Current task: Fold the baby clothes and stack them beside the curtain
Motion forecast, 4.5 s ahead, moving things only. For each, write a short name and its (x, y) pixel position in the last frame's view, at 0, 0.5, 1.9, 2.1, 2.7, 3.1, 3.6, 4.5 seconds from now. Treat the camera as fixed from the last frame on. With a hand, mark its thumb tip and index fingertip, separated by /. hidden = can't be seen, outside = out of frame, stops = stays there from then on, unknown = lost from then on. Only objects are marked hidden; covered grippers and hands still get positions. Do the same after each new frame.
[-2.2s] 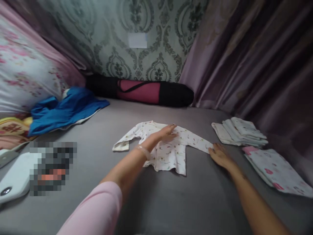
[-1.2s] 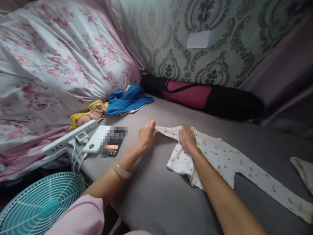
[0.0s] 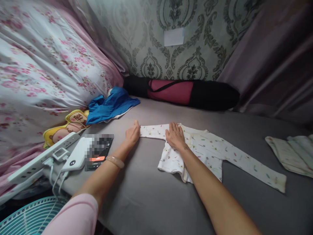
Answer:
left hand: (140, 126)/(138, 125) (166, 131)/(169, 126) (160, 162)/(157, 158) (164, 168)/(160, 158) (159, 169)/(165, 159) (152, 165)/(161, 163) (174, 179)/(191, 179) (192, 179)/(194, 180)

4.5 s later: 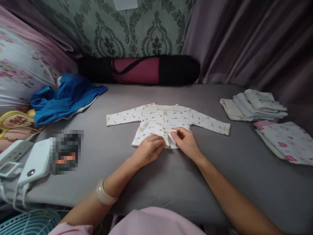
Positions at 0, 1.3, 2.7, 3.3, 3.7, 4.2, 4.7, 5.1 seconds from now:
left hand: (165, 145)/(167, 146) (161, 146)/(166, 137) (136, 132)/(135, 132) (139, 138)/(136, 141) (134, 140)/(135, 142) (156, 146)/(159, 135) (163, 146)/(165, 141) (181, 121)/(185, 118)
right hand: (171, 133)/(170, 134) (173, 140)/(171, 128) (155, 118)/(158, 110) (143, 129)/(145, 119) (139, 146)/(139, 133) (168, 136)/(170, 125) (183, 137)/(181, 128) (226, 125)/(227, 123)

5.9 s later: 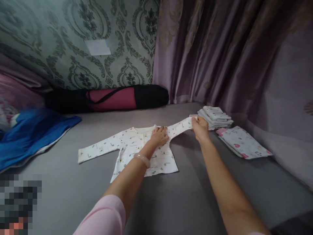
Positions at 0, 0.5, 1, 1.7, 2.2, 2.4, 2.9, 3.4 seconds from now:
left hand: (167, 135)/(166, 128) (166, 136)/(166, 133) (138, 128)/(142, 131) (137, 133)/(137, 126) (137, 135)/(141, 133) stops
right hand: (192, 118)/(191, 117) (165, 115)/(164, 114) unknown

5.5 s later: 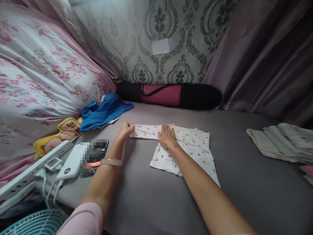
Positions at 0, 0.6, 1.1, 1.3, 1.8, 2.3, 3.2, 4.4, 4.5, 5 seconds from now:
right hand: (159, 133)/(163, 126) (178, 125)/(173, 126) (193, 130)/(188, 132) (190, 136)/(190, 131) (198, 137)/(196, 135) (178, 140)/(177, 131) (190, 141)/(190, 134) (215, 186)/(208, 175) (220, 193)/(208, 180) (218, 174)/(213, 170)

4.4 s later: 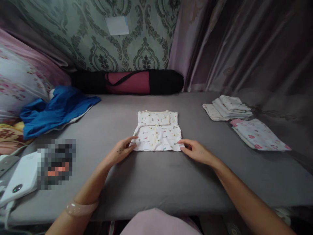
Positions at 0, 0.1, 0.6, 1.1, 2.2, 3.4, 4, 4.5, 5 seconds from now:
white patterned baby shirt: (157, 131) (157, 131) (158, 130) (158, 119) stops
left hand: (136, 145)/(138, 138) (135, 148)/(138, 143) (133, 139)/(138, 137) (139, 118)/(141, 117) (140, 114)/(139, 115) (140, 120)/(138, 123) (158, 120)/(157, 116) (157, 117)/(156, 114) (156, 118)/(150, 112)
right hand: (182, 148)/(178, 142) (186, 151)/(177, 145) (183, 138)/(180, 137) (180, 117)/(178, 117) (178, 112)/(179, 113) (178, 122)/(180, 126) (161, 112)/(161, 112) (163, 113)/(159, 112) (161, 118)/(161, 112)

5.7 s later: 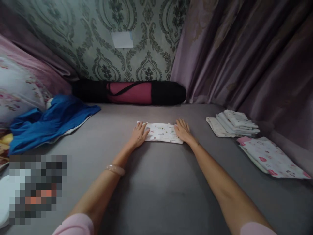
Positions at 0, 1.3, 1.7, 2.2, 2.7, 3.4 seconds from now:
left hand: (148, 130)/(146, 125) (135, 133)/(139, 128) (133, 133)/(137, 127) (132, 129)/(134, 126) (144, 136)/(144, 130) (145, 133)/(146, 131)
right hand: (174, 126)/(175, 121) (149, 129)/(150, 123) (144, 130)/(147, 123) (135, 130)/(136, 124) (159, 133)/(161, 126) (179, 135)/(181, 142)

